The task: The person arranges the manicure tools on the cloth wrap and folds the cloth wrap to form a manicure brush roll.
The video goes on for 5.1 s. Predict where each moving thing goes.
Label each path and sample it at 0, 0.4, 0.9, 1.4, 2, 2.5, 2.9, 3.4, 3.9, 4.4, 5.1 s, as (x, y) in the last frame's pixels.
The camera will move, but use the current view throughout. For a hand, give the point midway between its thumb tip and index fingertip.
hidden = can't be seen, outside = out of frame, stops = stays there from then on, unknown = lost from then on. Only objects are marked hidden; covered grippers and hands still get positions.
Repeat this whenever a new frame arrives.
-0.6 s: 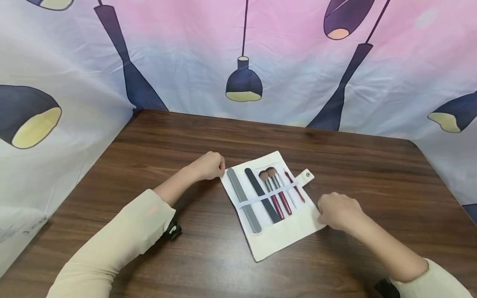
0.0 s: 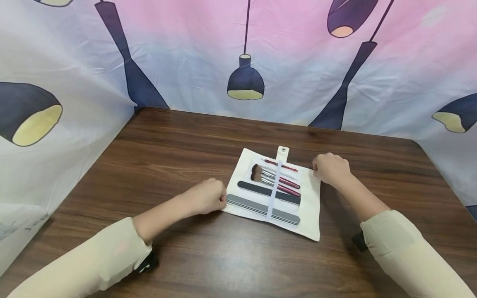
cream cloth wrap with manicure tools: (274, 193) (280, 196) (279, 195) (279, 196) (280, 188) stops
left hand: (215, 207) (220, 223) (222, 224) (224, 220) (231, 187) (231, 181) (230, 184) (234, 179) (243, 195) stops
right hand: (311, 173) (308, 168) (313, 240) (318, 233) (317, 195) (310, 186) (309, 190) (309, 191) (308, 187) (305, 203) (306, 201)

